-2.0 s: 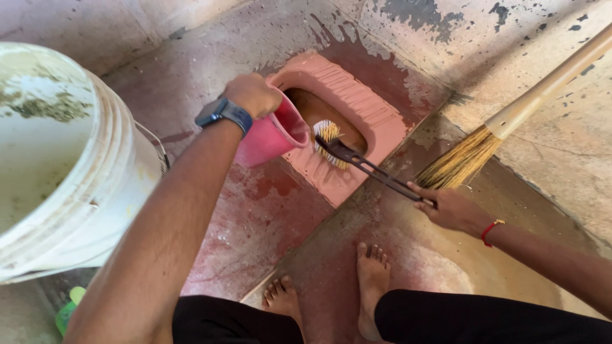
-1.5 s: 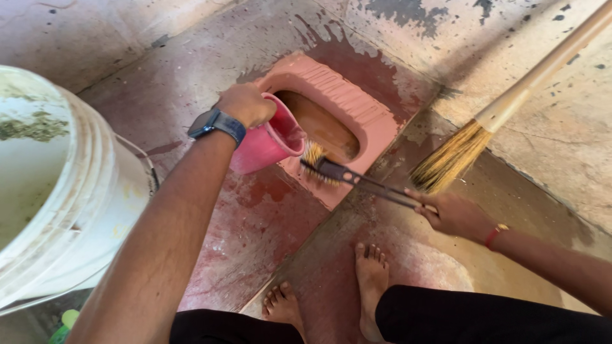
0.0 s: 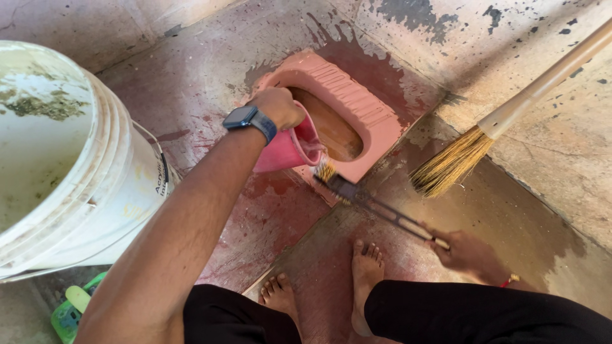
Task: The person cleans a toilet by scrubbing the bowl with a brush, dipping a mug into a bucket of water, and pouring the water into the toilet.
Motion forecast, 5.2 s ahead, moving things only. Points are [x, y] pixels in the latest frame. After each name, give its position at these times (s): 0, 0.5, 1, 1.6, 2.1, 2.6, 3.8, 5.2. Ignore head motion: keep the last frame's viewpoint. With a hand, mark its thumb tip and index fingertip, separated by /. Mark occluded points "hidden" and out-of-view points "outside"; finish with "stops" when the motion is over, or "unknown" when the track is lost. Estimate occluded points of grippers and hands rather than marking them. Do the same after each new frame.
pink plastic mug: [289, 143] [271, 151] [278, 149] [279, 122] [258, 91] [228, 73] [244, 98] [231, 87]
dark-handled toilet brush: [375, 206] [374, 206] [376, 206] [375, 193] [363, 190] [359, 171] [306, 151] [298, 153]
left hand: [291, 115]/[283, 117] [273, 124]/[264, 124] [282, 123]/[271, 127] [260, 105]/[262, 115] [228, 74]/[236, 91] [195, 70]/[208, 81] [218, 84]/[216, 97] [209, 79]/[212, 91]
right hand: [429, 243]/[424, 225] [427, 245]/[420, 226] [426, 246]/[419, 226] [426, 229]/[419, 209] [418, 218]/[409, 198] [408, 212]/[398, 192] [328, 201]/[334, 183] [320, 206]/[326, 191]

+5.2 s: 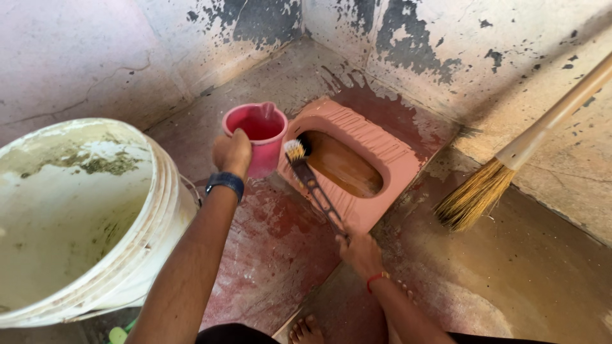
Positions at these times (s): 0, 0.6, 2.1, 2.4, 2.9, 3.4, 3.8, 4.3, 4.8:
pink plastic mug: [256, 137] [254, 133] [257, 133] [259, 134] [259, 134] [260, 133] [267, 145] [259, 140] [254, 143]
dark-handled toilet brush: [317, 189] [310, 200] [310, 183] [309, 193] [309, 194] [311, 196] [326, 185] [327, 195] [319, 196]
right hand: [340, 239]/[345, 223] [334, 244]/[339, 228] [330, 228]/[335, 210] [334, 234]/[337, 217] [337, 237]/[336, 217] [341, 241]/[339, 226] [353, 234]/[353, 214] [354, 243]/[355, 222] [350, 240]/[351, 217]

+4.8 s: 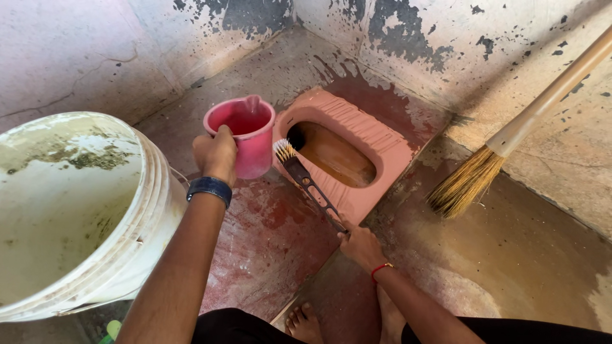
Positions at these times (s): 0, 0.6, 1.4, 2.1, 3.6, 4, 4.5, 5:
pink plastic mug: [243, 135] [250, 137] [249, 134] [261, 128] [258, 121] [256, 120] [257, 125] [260, 126]
dark-handled toilet brush: [311, 188] [312, 185] [304, 190] [310, 183] [320, 169] [316, 188] [316, 195] [327, 202]
left hand: [226, 132]/[235, 138] [232, 137]/[234, 142] [229, 134]/[234, 141] [241, 127]/[243, 137] [239, 121]/[242, 132] [238, 122]/[243, 132] stops
right hand: [343, 232]/[343, 209] [339, 227]/[339, 208] [329, 230]/[329, 211] [339, 222]/[341, 204] [345, 212]/[345, 191] [351, 232]/[348, 211] [348, 246]/[347, 222] [363, 255]/[360, 228]

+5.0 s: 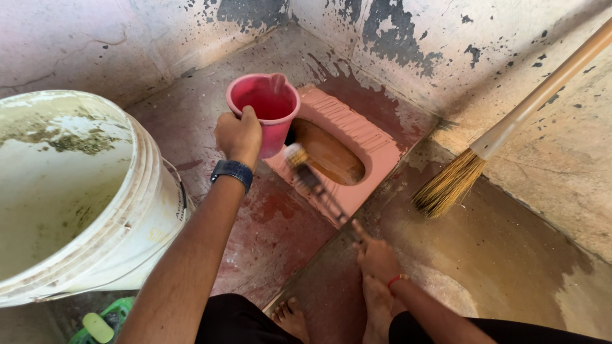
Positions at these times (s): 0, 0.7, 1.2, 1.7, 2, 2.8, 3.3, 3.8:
pink plastic mug: [265, 113] [276, 114] [264, 114] [267, 121] [251, 119] [264, 128] [272, 132] [287, 136]
dark-handled toilet brush: [323, 195] [345, 191] [351, 191] [379, 193] [366, 186] [366, 176] [339, 153] [333, 164]
left hand: [247, 111]/[247, 120] [255, 109]/[255, 119] [245, 111]/[248, 119] [247, 114]/[247, 122] [232, 113]/[233, 122] [243, 120]/[249, 132] [252, 120]/[254, 134] [270, 120]/[265, 130]
right hand: [357, 247]/[355, 221] [377, 247]/[374, 221] [393, 243]/[386, 218] [412, 234]/[405, 211] [416, 222]/[408, 200] [402, 193]/[398, 178] [377, 172]/[375, 161] [363, 178]/[376, 179]

